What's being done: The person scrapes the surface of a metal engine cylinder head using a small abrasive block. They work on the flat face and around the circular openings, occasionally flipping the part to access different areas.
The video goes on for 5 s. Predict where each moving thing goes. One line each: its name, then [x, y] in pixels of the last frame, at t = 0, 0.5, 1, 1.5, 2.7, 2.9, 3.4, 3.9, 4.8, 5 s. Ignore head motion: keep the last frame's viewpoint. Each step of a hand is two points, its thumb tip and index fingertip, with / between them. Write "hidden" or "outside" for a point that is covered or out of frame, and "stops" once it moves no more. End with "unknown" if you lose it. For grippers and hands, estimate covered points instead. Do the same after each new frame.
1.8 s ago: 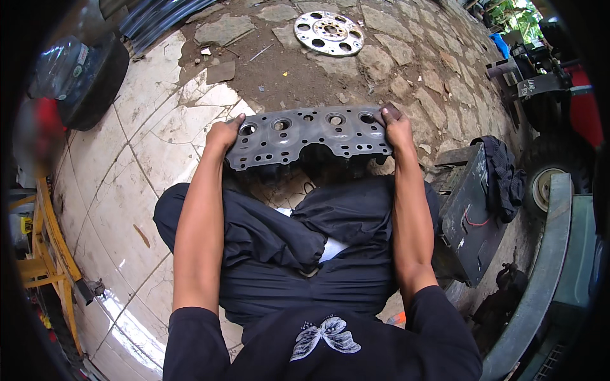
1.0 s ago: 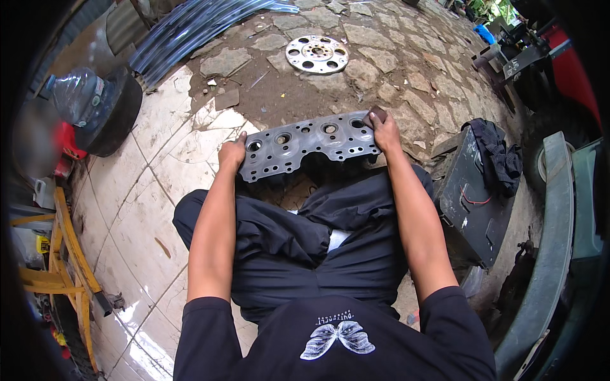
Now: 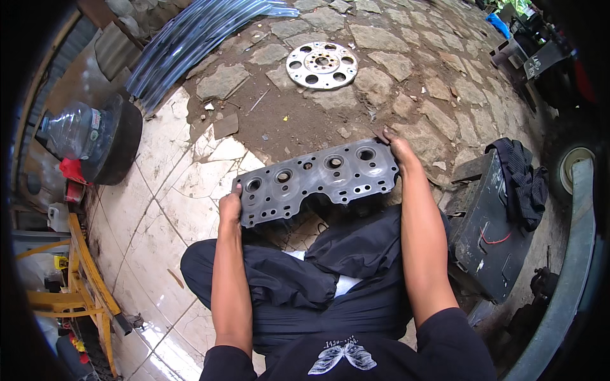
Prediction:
metal engine cylinder head: [313, 181] [294, 183] [260, 205] [262, 189] [250, 198] [250, 193] [256, 171] [264, 159] [252, 160] [254, 162]
brown folded sandpaper piece: [388, 134] [382, 143] [339, 160] [336, 157] [296, 156] [303, 152] [327, 136] [331, 155] [275, 207] [304, 167]
left hand: [243, 182]/[248, 190] [203, 172]/[208, 176] [173, 192]/[175, 193] [186, 147]/[182, 143] [181, 168]/[188, 175] [181, 161]/[189, 170] [195, 137]/[193, 151] [206, 105]/[202, 113] [230, 174]/[212, 180] [228, 176]/[210, 175]
right hand: [386, 129]/[376, 134] [382, 133]/[374, 135] [342, 149]/[338, 148] [339, 145]/[349, 144] [294, 153]/[303, 148] [301, 149]/[310, 144] [323, 132]/[334, 127] [332, 149]/[345, 146] [274, 202]/[284, 194] [302, 161]/[311, 158]

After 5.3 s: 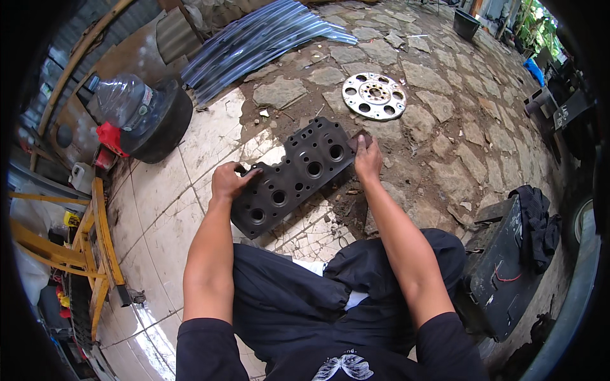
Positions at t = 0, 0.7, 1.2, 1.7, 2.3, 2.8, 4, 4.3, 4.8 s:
metal engine cylinder head: [293, 174] [281, 182] [281, 182] [337, 200] [347, 204] [347, 212] [344, 197] [351, 199] [351, 199]
brown folded sandpaper piece: [359, 140] [345, 152] [342, 150] [416, 185] [415, 189] [417, 203] [412, 190] [415, 192] [428, 190]
left hand: [259, 173]/[241, 170] [197, 187]/[206, 202] [208, 185]/[219, 186] [259, 174]/[264, 196] [284, 181]/[268, 204] [284, 180]/[266, 205] [282, 167]/[270, 178] [289, 171]/[279, 180] [281, 175]/[279, 177]
right hand: [359, 136]/[371, 135] [347, 144]/[351, 144] [347, 142]/[346, 140] [418, 177]/[416, 173] [420, 183]/[422, 181] [421, 194]/[423, 188] [417, 186]/[419, 182] [419, 186]/[421, 182] [431, 182]/[433, 176]

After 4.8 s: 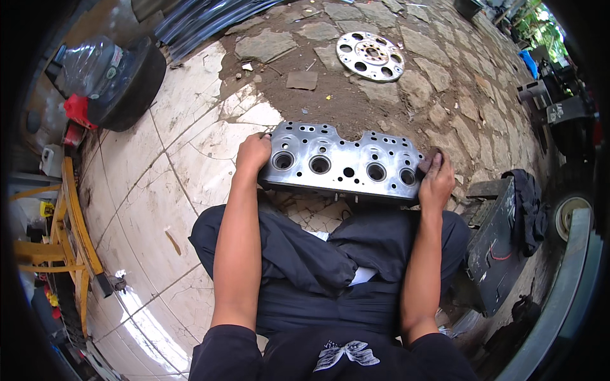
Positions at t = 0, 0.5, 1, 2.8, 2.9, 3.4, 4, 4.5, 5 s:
brown folded sandpaper piece: [429, 160] [333, 125] [324, 121] [413, 156] [415, 155] [412, 153] [402, 144] [439, 122] [413, 128]
left hand: [267, 135]/[264, 137] [308, 121]/[302, 124] [310, 124]/[308, 120] [371, 199]/[372, 178] [371, 198]/[373, 177] [363, 175]/[361, 159] [357, 159]/[345, 140] [347, 145]/[341, 131] [396, 153]/[395, 134]
right hand: [434, 153]/[434, 146] [331, 117]/[332, 110] [314, 131]/[317, 117] [406, 161]/[407, 145] [406, 161]/[408, 146] [407, 160]/[408, 143] [397, 153]/[402, 135] [423, 123]/[431, 112] [422, 120]/[416, 116]

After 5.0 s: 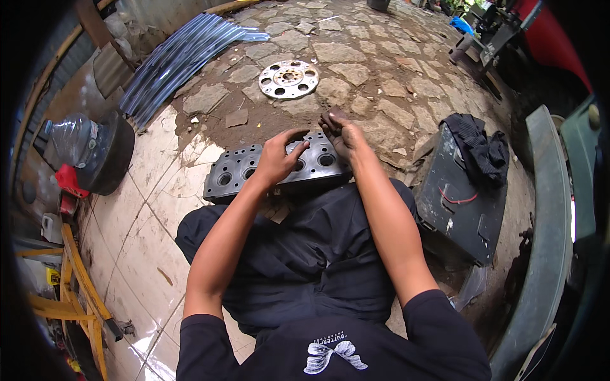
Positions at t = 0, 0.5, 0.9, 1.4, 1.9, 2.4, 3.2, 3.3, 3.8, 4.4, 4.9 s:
brown folded sandpaper piece: [330, 122] [308, 132] [308, 135] [308, 137] [301, 150] [299, 161] [322, 132] [324, 131] [351, 131] [343, 133] [341, 137]
left hand: [308, 144]/[305, 131] [298, 141]/[295, 138] [295, 144]/[292, 141] [292, 145]/[292, 141] [289, 143]/[289, 140] [290, 145]/[288, 140] [301, 137]/[300, 142] [302, 137]/[302, 142] [303, 148]/[300, 149] [305, 147]/[300, 149] [309, 149]/[302, 150]
right hand: [333, 112]/[330, 111] [305, 124]/[305, 124] [304, 132]/[311, 120] [308, 130]/[312, 121] [300, 138]/[300, 131] [298, 144]/[294, 138] [303, 134]/[305, 139] [306, 133]/[307, 137] [336, 143]/[342, 140] [333, 141]/[332, 140] [334, 149]/[334, 143]

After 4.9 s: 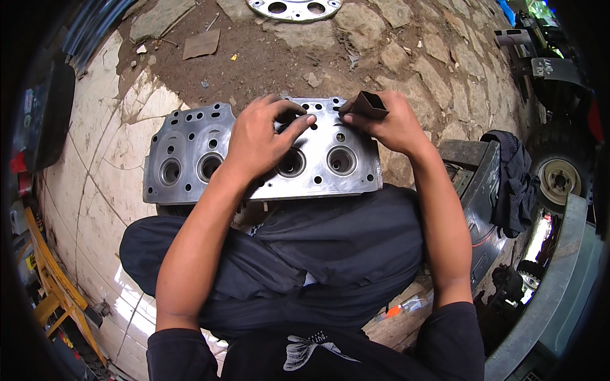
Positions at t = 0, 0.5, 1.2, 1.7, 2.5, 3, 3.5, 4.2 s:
brown folded sandpaper piece: [365, 106] [352, 127] [361, 129] [357, 129] [355, 125] [360, 122] [355, 124] [365, 121]

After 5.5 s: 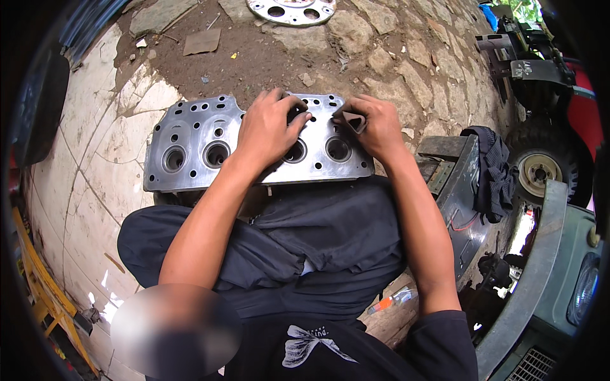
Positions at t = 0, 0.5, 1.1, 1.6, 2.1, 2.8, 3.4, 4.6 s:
brown folded sandpaper piece: [352, 120] [353, 118] [349, 113] [385, 65] [400, 63] [358, 86] [365, 117] [359, 125]
left hand: [306, 114]/[297, 106] [308, 114]/[299, 105] [305, 113]/[296, 105] [365, 166]/[337, 117] [363, 161]/[369, 150] [329, 107]/[323, 97] [311, 98]/[311, 94] [304, 93]/[314, 90]
right hand: [342, 118]/[340, 111] [337, 114]/[340, 109] [332, 113]/[335, 106] [355, 55]/[359, 57] [374, 57]/[376, 53] [339, 98]/[333, 92] [347, 122]/[346, 110] [349, 126]/[347, 111]

